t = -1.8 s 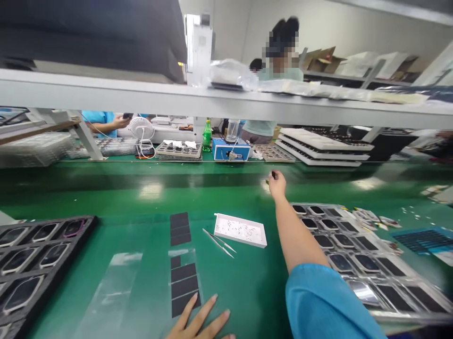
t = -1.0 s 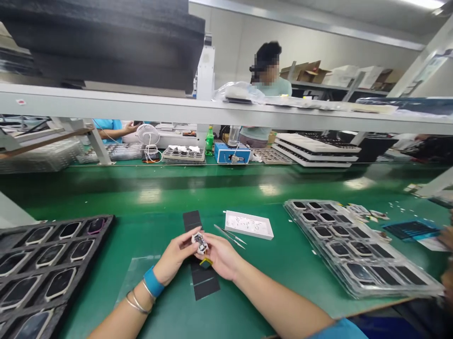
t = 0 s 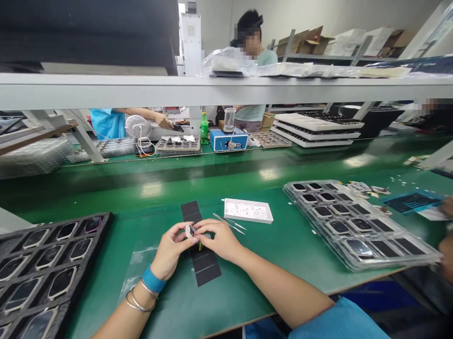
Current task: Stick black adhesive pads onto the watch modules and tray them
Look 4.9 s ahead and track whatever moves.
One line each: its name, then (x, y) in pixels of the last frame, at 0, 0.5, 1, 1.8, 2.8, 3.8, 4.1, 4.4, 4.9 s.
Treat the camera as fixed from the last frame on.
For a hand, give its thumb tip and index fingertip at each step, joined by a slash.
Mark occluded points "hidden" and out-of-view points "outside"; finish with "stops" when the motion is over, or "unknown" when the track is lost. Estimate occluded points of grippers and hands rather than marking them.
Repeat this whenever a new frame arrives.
white watch module with yellow-edged battery: (190, 231) (191, 233) (190, 230) (192, 231) (193, 236) (197, 245) (182, 234) stops
left hand: (199, 237)/(193, 225) (199, 239)/(193, 224) (191, 233)/(189, 219) (196, 237)/(190, 220) (195, 234)/(193, 226) (202, 240)/(199, 235) (184, 228)/(182, 227) stops
right hand: (196, 236)/(193, 237) (198, 237)/(193, 238) (231, 207)/(226, 208) (200, 229)/(199, 230) (198, 234)/(197, 217) (198, 232)/(193, 226) (198, 235)/(196, 237) (197, 240)/(195, 242) (196, 239)/(196, 242)

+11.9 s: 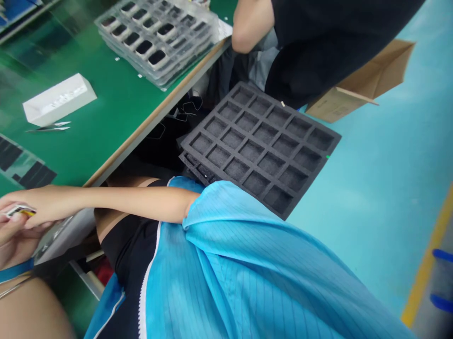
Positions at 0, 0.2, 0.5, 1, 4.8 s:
white watch module with yellow-edged battery: (20, 211) (18, 214) (8, 218) outside hidden
right hand: (19, 226)/outside (27, 227)/outside (14, 233)/outside (0, 168)/(26, 161) (0, 86)/(6, 78)

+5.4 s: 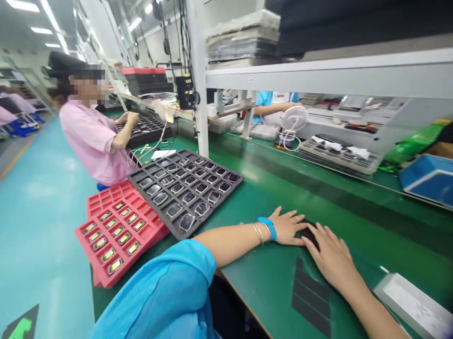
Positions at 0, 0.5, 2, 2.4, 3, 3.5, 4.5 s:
left hand: (311, 244)/(310, 224) (309, 243)/(311, 224) (304, 235)/(308, 233) (301, 243)/(303, 241) (305, 241)/(310, 241) (297, 228)/(299, 224) (308, 228)/(299, 211)

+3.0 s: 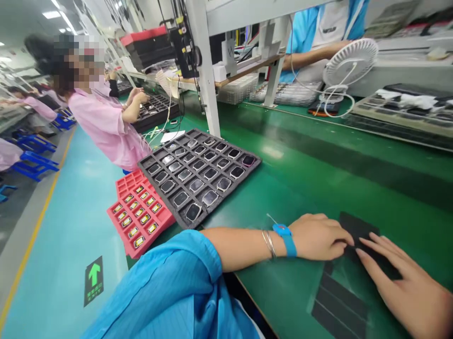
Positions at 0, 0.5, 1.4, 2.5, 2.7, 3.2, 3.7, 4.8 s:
white watch module: hidden hidden hidden hidden hidden (431, 295) (401, 285) (400, 288)
left hand: (344, 242)/(351, 242) (333, 225)/(337, 219) (350, 226)/(338, 201) (343, 232)/(333, 201) (353, 228)/(331, 196) (420, 307)/(420, 261) (403, 309)/(417, 277) (413, 330)/(400, 277)
right hand: (357, 249)/(354, 239) (366, 242)/(356, 228) outside unknown

